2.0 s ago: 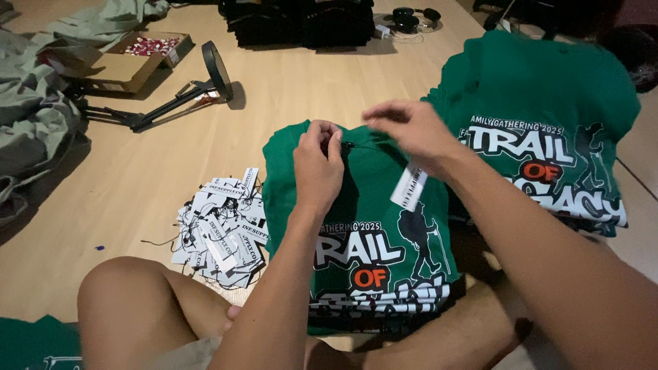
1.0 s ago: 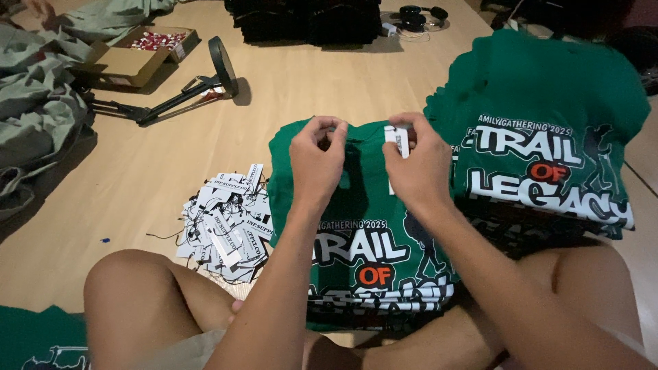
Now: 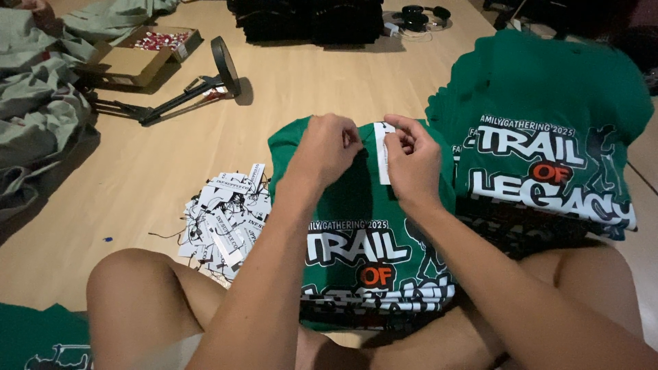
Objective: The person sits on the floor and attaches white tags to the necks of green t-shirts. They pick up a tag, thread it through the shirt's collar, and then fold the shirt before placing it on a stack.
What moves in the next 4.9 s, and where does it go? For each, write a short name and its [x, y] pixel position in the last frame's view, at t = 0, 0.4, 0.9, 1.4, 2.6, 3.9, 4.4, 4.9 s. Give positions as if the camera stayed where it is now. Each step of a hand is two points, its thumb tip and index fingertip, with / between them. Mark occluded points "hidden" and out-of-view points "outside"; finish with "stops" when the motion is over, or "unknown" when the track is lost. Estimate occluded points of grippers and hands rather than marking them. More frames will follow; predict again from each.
white hang tag: [385, 153] [383, 160] [383, 160] [380, 163] [373, 165] [374, 166] [373, 166] [370, 175]
left hand: [356, 143]/[360, 142] [362, 151]/[364, 144] [366, 179]/[361, 167] [344, 127]/[344, 127] [356, 153]/[355, 153] [351, 148]/[351, 147] [354, 164]/[358, 151] [344, 141]/[351, 132]
right hand: [389, 140]/[384, 122] [383, 143]/[381, 123] [383, 143]/[381, 125] [380, 144]/[380, 129] [376, 137]/[374, 128] [374, 134]/[377, 127] [373, 133]/[376, 127] [367, 143]/[371, 132]

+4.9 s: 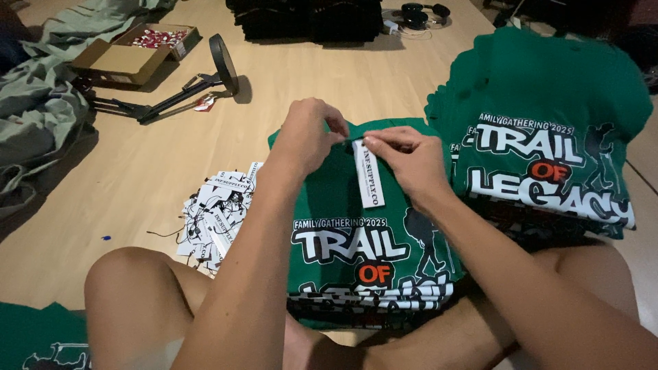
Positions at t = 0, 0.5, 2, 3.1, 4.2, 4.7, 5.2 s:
green printed t-shirt: [367, 217] [367, 217] [367, 217] [364, 211] [365, 207] stops
left hand: [342, 139]/[349, 130] [341, 125]/[342, 123] [325, 127]/[321, 110] [287, 136]/[279, 124] [305, 131]/[292, 124] [298, 129]/[294, 114] [292, 139]/[288, 112]
right hand: [365, 141]/[369, 130] [386, 130]/[382, 128] [392, 145]/[387, 119] [430, 131]/[429, 121] [430, 127]/[449, 105] [416, 129]/[410, 100] [431, 121]/[439, 110]

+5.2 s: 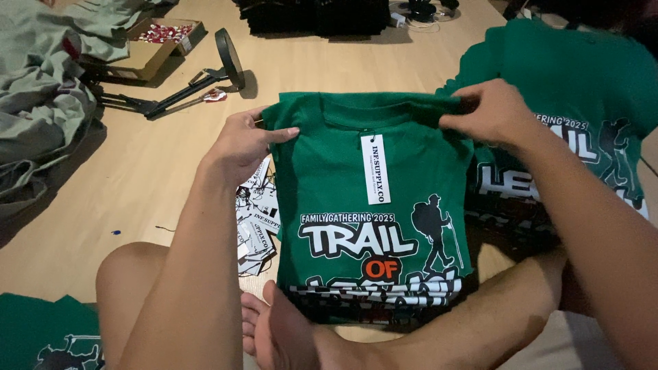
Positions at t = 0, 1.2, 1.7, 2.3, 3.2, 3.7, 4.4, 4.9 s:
green printed t-shirt: [372, 200] [375, 179] [372, 171] [379, 179] [38, 268] outside outside outside
white hang tag: [375, 170] [375, 154] [373, 151] [374, 148] [19, 246] outside outside outside
left hand: [301, 136]/[297, 108] [306, 159]/[301, 117] [306, 116]/[304, 83] [300, 122]/[305, 115] outside outside outside outside
right hand: [441, 118]/[448, 106] [440, 137]/[441, 104] [447, 130]/[445, 89] [435, 123]/[447, 127] [80, 178]/[84, 148] [6, 316]/[1, 278] outside [54, 320]/[81, 294]

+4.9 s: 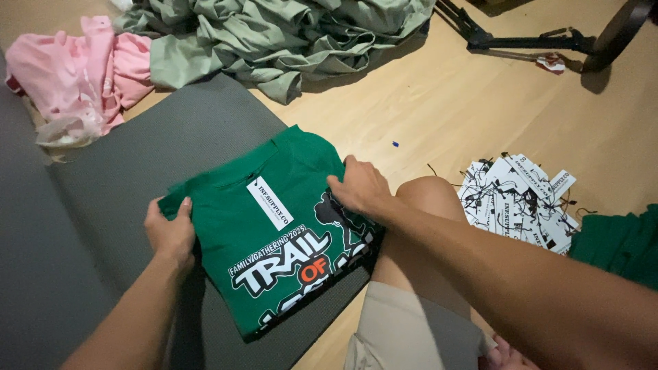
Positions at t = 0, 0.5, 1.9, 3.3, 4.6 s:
green printed t-shirt: [278, 231] [275, 227] [282, 230] [297, 219] [297, 219]
left hand: [189, 201]/[176, 199] [186, 204]/[169, 206] [249, 168]/[226, 151] [508, 215]/[519, 210] [537, 205]/[521, 192]
right hand: [331, 176]/[347, 168] [334, 172]/[337, 154] [307, 193]/[314, 162] [519, 245]/[522, 236] [519, 223]/[521, 222]

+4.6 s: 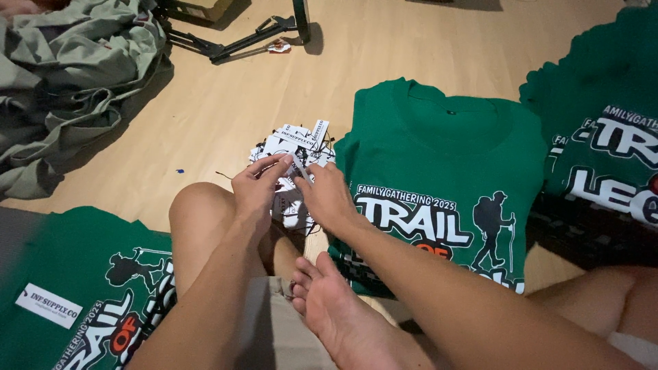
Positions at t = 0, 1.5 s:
white hang tag: [299, 168] [313, 176]
right hand: [298, 177]/[306, 174] [308, 187]/[310, 182]

